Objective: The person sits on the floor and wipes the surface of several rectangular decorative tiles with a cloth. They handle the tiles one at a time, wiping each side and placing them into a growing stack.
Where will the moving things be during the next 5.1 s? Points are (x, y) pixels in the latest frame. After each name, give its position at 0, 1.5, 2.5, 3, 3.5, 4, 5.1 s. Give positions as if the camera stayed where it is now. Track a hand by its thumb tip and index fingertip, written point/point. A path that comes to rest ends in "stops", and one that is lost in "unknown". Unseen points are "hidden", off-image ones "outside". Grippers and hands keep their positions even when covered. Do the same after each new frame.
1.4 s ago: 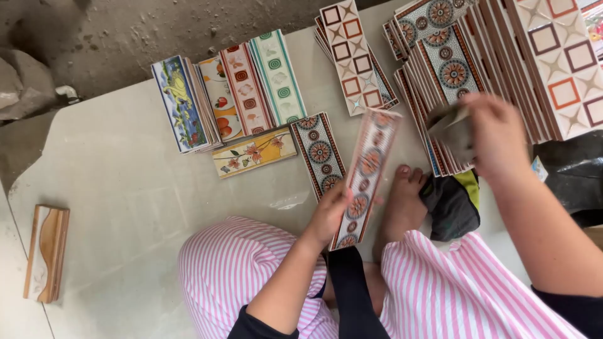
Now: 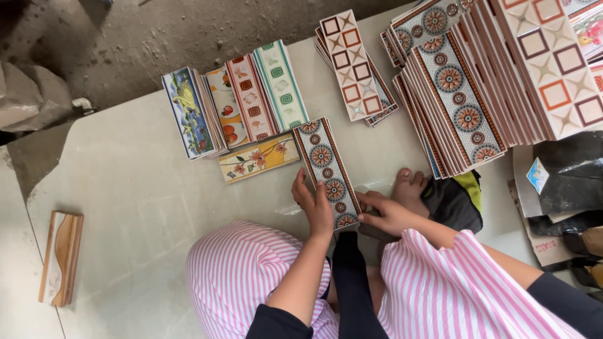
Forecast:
grey-brown wiping cloth: (377, 226) hidden (392, 159) (399, 161) (402, 224) (340, 228) (346, 227)
cream tile with squares and stars: (351, 66) (351, 66) (360, 76) (375, 102) (338, 163) (353, 163) (368, 172)
left hand: (318, 179)/(301, 168) (325, 184)/(306, 165) (381, 120)/(349, 106) (379, 129)/(374, 120) (320, 168)/(359, 158) (326, 166)/(365, 169) (334, 179)/(375, 184)
right hand: (359, 217)/(351, 194) (375, 151)/(360, 134) (389, 152)/(388, 143) (404, 129)/(408, 126) (381, 205)/(375, 199) (343, 232)/(346, 227) (354, 243)/(359, 237)

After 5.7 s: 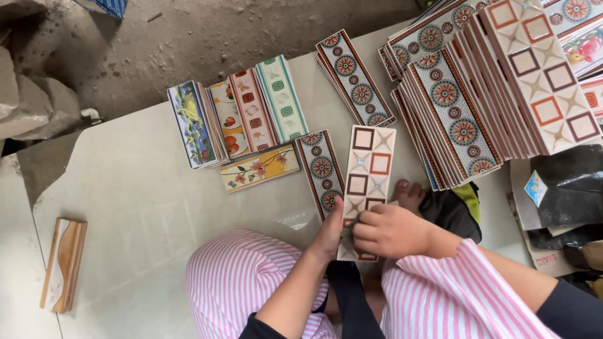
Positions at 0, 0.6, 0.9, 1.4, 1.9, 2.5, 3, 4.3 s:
grey-brown wiping cloth: (351, 232) (423, 164) (367, 175) (363, 198) (395, 167) (391, 177) (355, 199) (347, 229)
cream tile with squares and stars: (367, 190) (369, 191) (366, 190) (372, 197) (382, 204) (374, 197) (351, 183) (327, 175)
left hand: (336, 197)/(369, 201) (335, 200)/(388, 198) (334, 198)/(371, 202) (336, 203)/(365, 201) (354, 211)/(390, 213) (342, 197)/(384, 207) (322, 189)/(356, 187) (304, 185)/(339, 170)
right hand: (359, 238)/(361, 235) (422, 143)/(430, 139) (359, 193)/(359, 190) (361, 213)/(362, 210) (389, 168)/(393, 172) (393, 163)/(393, 161) (355, 213)/(363, 213) (352, 231)/(351, 227)

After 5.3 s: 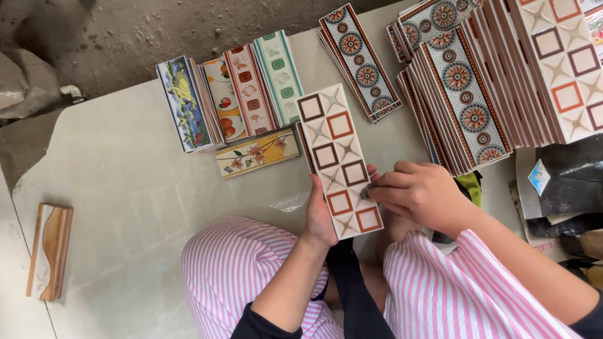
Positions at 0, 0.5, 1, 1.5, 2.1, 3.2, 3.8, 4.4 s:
grey-brown wiping cloth: (368, 193) (384, 167) (431, 151) (438, 147) (429, 150) (407, 151) (465, 136) (347, 206)
cream tile with squares and stars: (340, 162) (353, 167) (381, 180) (382, 182) (385, 184) (389, 192) (385, 180) (364, 175)
left hand: (313, 173)/(361, 162) (329, 174)/(369, 166) (351, 194)/(394, 186) (354, 196)/(394, 193) (362, 198)/(388, 194) (368, 202)/(400, 200) (354, 196)/(392, 192) (317, 178)/(369, 176)
right hand: (374, 195)/(375, 194) (387, 158)/(389, 161) (430, 121)/(429, 125) (432, 119)/(430, 121) (429, 122)/(427, 132) (407, 127)/(411, 134) (475, 109)/(477, 117) (345, 219)/(351, 219)

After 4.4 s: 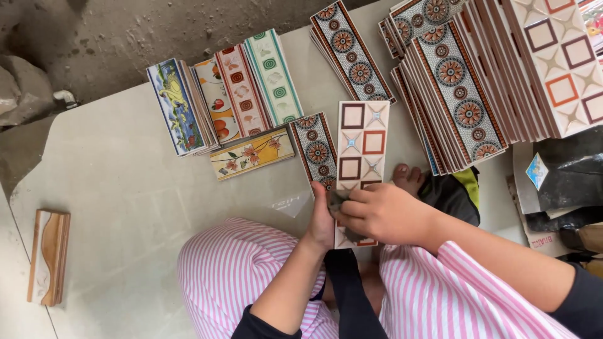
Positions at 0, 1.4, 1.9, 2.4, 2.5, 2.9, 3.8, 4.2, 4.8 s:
grey-brown wiping cloth: (342, 207) (357, 233) (354, 225) (348, 214) (349, 212) (358, 206) (560, 123) (478, 171) (407, 211)
cream tile with squares and stars: (360, 174) (259, 189) stops
cream tile with squares and stars: (559, 52) (559, 52) (559, 52) (559, 52) (559, 52) (559, 52) (585, 35) (454, 84) (330, 189)
left hand: (312, 178)/(365, 175) (258, 204)/(269, 192) (260, 200)/(267, 196) (262, 196)/(266, 196) (265, 193)/(266, 197) (267, 188)/(265, 200) (368, 204)/(369, 185) (351, 196)/(338, 164) (310, 178)/(341, 162)
right hand: (340, 220)/(346, 220) (332, 203)/(326, 208) (339, 194)/(331, 200) (342, 187)/(334, 188) (345, 186)/(337, 186) (355, 180)/(345, 180) (541, 106)/outside (454, 167)/(477, 129) (375, 204)/(382, 187)

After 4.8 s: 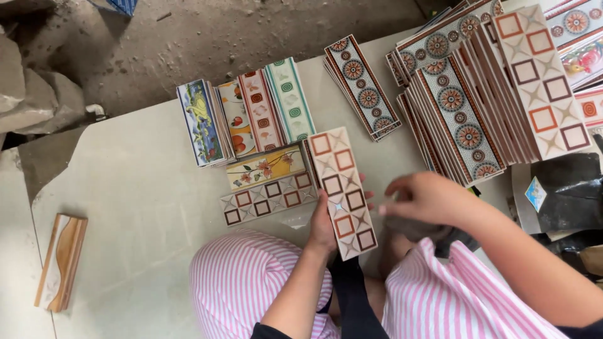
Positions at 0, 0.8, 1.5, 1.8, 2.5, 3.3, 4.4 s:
grey-brown wiping cloth: (411, 218) (358, 210) (366, 179) (389, 152) (345, 219) (330, 235) (402, 170)
cream tile with squares and stars: (342, 193) (363, 214) (372, 220) (372, 223) (344, 204) (318, 188) (368, 216)
left hand: (320, 188)/(349, 174) (321, 204)/(362, 201) (348, 202)/(387, 210) (353, 205)/(385, 216) (317, 191)/(363, 187) (292, 185)/(325, 168) (343, 201)/(384, 202)
right hand: (382, 211)/(387, 197) (358, 225)/(358, 223) (367, 193)/(367, 188) (383, 163)/(389, 163) (351, 235)/(340, 228) (341, 249)/(319, 232) (389, 156)/(390, 153)

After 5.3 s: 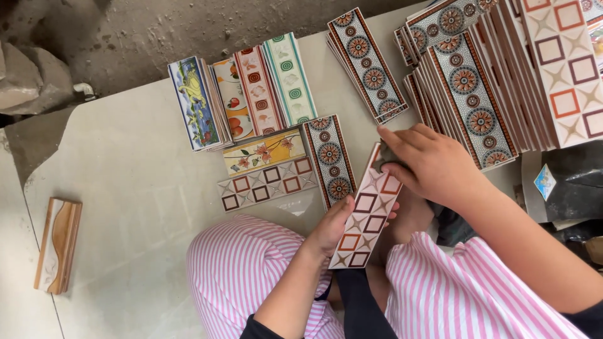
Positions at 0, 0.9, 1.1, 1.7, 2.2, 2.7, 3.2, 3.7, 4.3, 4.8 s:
grey-brown wiping cloth: (386, 156) (407, 158) (443, 148) (426, 175) (365, 180) (387, 205) (354, 208) (345, 227) (350, 213) (372, 180)
cream tile with squares and stars: (367, 208) (377, 214) (377, 211) (347, 191) (348, 197) (318, 178) (286, 195) (270, 186) stops
left hand: (353, 192)/(386, 194) (364, 200)/(392, 195) (351, 199)/(394, 202) (315, 185)/(362, 174) (319, 183)/(351, 173) (286, 172)/(325, 156) (262, 202)/(282, 183) (265, 201)/(274, 194) (263, 190)/(264, 194) (262, 188)/(264, 190)
right hand: (383, 165)/(382, 133) (396, 150)/(401, 143) (453, 120)/(438, 122) (428, 134)/(419, 133) (365, 190)/(363, 186) (380, 212)/(378, 202) (330, 181)/(326, 186) (324, 205)/(312, 200) (335, 190)/(324, 181) (369, 151)/(358, 148)

